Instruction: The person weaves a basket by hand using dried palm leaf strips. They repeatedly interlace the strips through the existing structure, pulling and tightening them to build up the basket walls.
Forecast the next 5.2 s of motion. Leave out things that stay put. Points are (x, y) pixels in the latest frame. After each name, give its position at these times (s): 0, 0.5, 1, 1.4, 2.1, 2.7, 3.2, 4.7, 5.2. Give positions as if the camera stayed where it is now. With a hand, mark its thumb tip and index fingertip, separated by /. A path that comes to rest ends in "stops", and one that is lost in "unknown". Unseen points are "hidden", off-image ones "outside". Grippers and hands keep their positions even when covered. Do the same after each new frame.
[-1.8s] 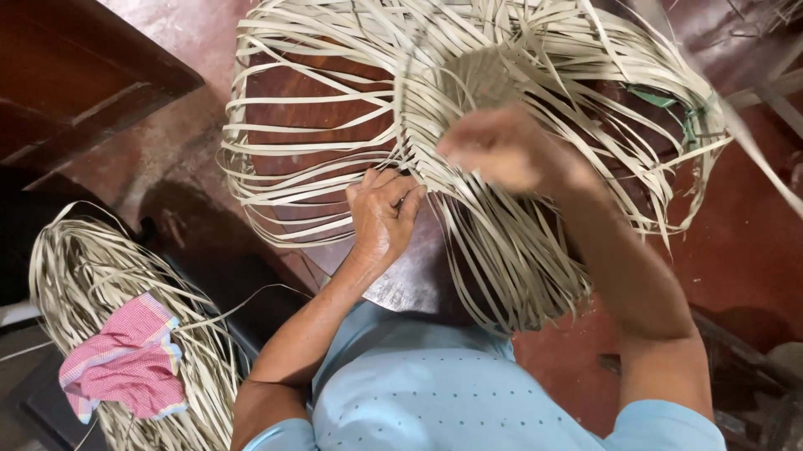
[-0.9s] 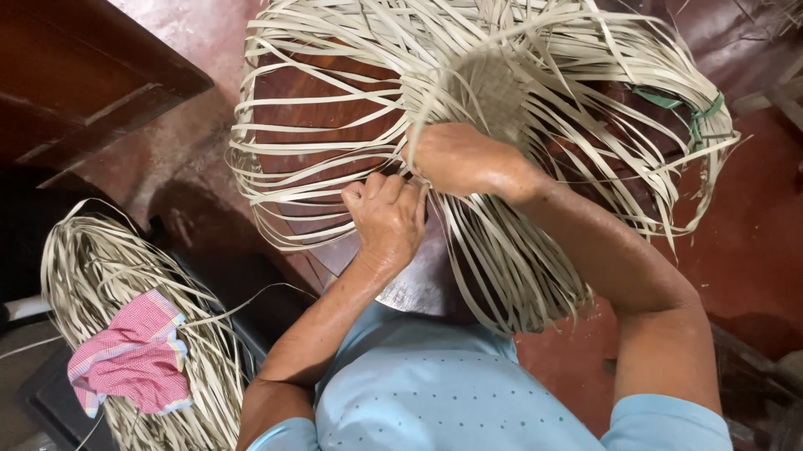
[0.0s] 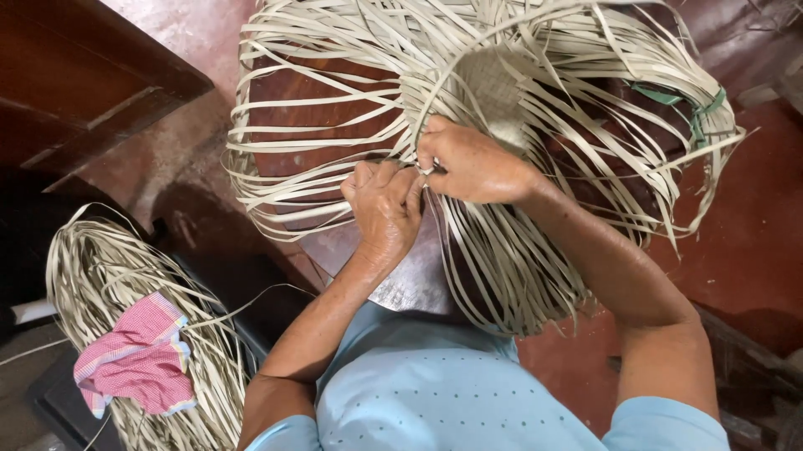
left hand: (426, 178)/(418, 184) (424, 178)/(416, 185) (424, 174)/(415, 186) (420, 172)/(398, 172) (426, 176)/(420, 171) (315, 292)/(271, 317) (428, 197)/(409, 190) (420, 184)/(420, 181) (420, 183)/(420, 181)
right hand: (434, 179)/(430, 170) (437, 186)/(436, 177) (430, 186)/(428, 175) (428, 186)/(427, 174) (415, 185)/(439, 176) (426, 172)/(434, 179) (427, 184)/(420, 167) (440, 200)/(443, 173) (439, 188)/(441, 164)

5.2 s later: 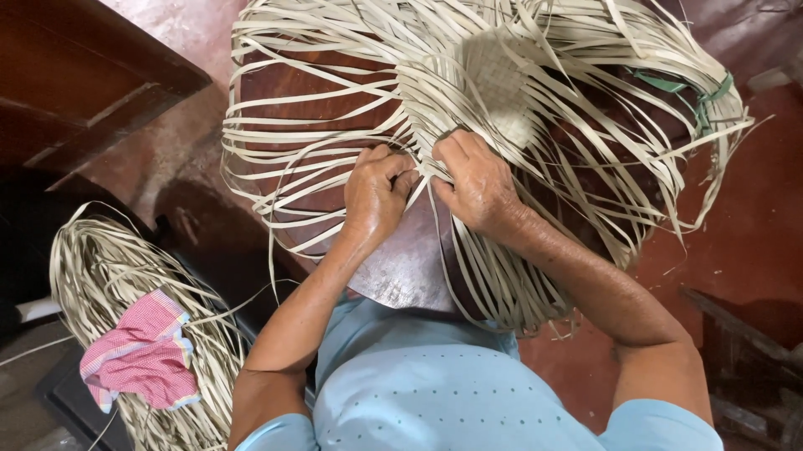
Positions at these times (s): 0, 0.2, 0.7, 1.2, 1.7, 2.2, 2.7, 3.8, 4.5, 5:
right hand: (435, 181)/(436, 157) (435, 179)/(437, 158) (426, 185)/(425, 183) (423, 192)/(415, 193) (424, 192)/(428, 187) (439, 181)/(427, 155) (437, 183)/(422, 175) (443, 184)/(434, 150) (438, 174)/(429, 168) (438, 183)/(434, 181)

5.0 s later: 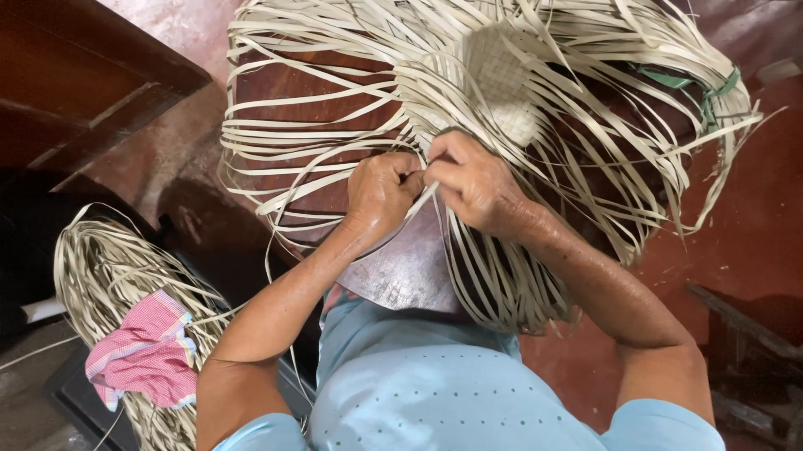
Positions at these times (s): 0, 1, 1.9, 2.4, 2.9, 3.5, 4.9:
partly woven palm leaf basket: (474, 91) (465, 94) (457, 95) stops
left hand: (423, 178)/(425, 176) (418, 184)/(417, 186) (405, 184)/(405, 190) (403, 171)/(402, 175) (418, 176)/(416, 180) stops
right hand: (437, 183)/(432, 182) (499, 144)/(487, 163) (411, 170)/(414, 172) (411, 159)/(414, 171) (426, 183)/(422, 185) (431, 170)/(428, 172) (439, 184)/(443, 188)

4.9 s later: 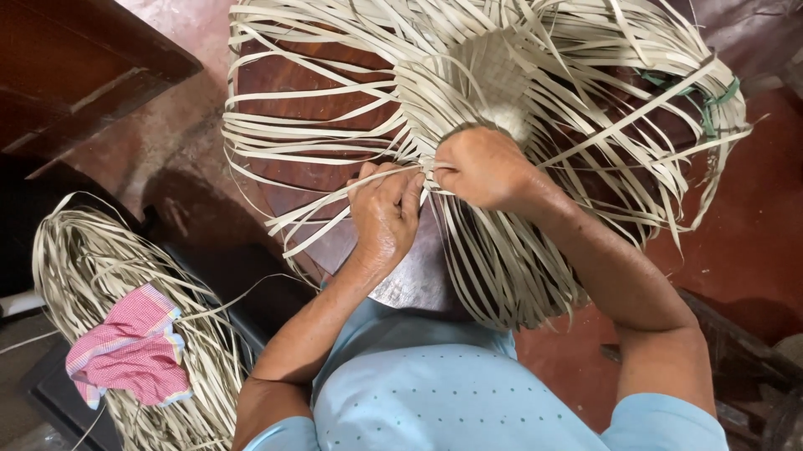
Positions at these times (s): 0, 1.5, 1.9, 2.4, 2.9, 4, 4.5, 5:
left hand: (424, 176)/(423, 181) (412, 174)/(404, 188) (411, 171)/(405, 188) (411, 168)/(395, 194) (426, 168)/(410, 190) (377, 182)/(378, 178) (399, 181)/(408, 170) (420, 186)/(411, 171)
right hand: (445, 183)/(449, 187) (426, 153)/(405, 153) (429, 177)/(433, 172) (463, 163)/(499, 136) (467, 210)/(461, 184) (432, 198)/(438, 160) (440, 187)/(433, 177) (441, 192)/(433, 189)

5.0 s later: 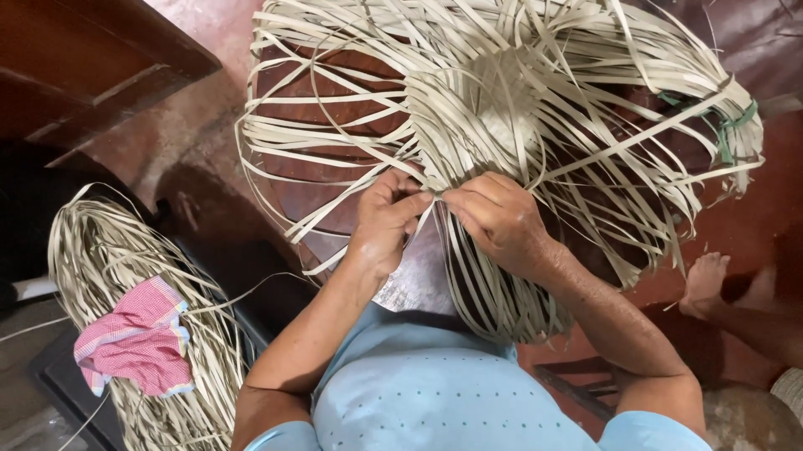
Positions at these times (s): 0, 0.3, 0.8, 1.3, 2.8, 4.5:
left hand: (429, 195)/(421, 179) (435, 197)/(425, 187) (418, 201)/(411, 200) (399, 206)/(389, 204) (412, 204)/(422, 179) (403, 219)/(409, 210)
right hand: (450, 203)/(443, 199) (452, 206)/(444, 202) (449, 205)/(441, 201) (438, 210)/(440, 211) (427, 180)/(427, 169) (408, 167)/(407, 172)

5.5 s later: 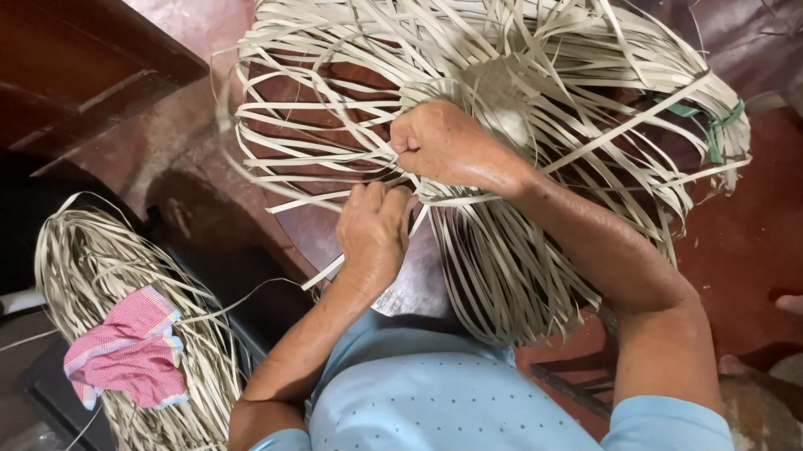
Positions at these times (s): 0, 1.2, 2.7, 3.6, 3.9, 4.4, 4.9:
left hand: (417, 198)/(407, 198) (418, 207)/(419, 202) (422, 198)/(410, 215) (420, 189)/(414, 207) (418, 188)/(422, 194) (417, 190)/(414, 207) (421, 183)/(390, 213)
right hand: (408, 159)/(406, 160) (436, 211)/(433, 220) (437, 218)/(436, 218) (439, 199)/(445, 199) (437, 207)/(444, 206) (431, 178)/(418, 169) (439, 157)/(479, 130)

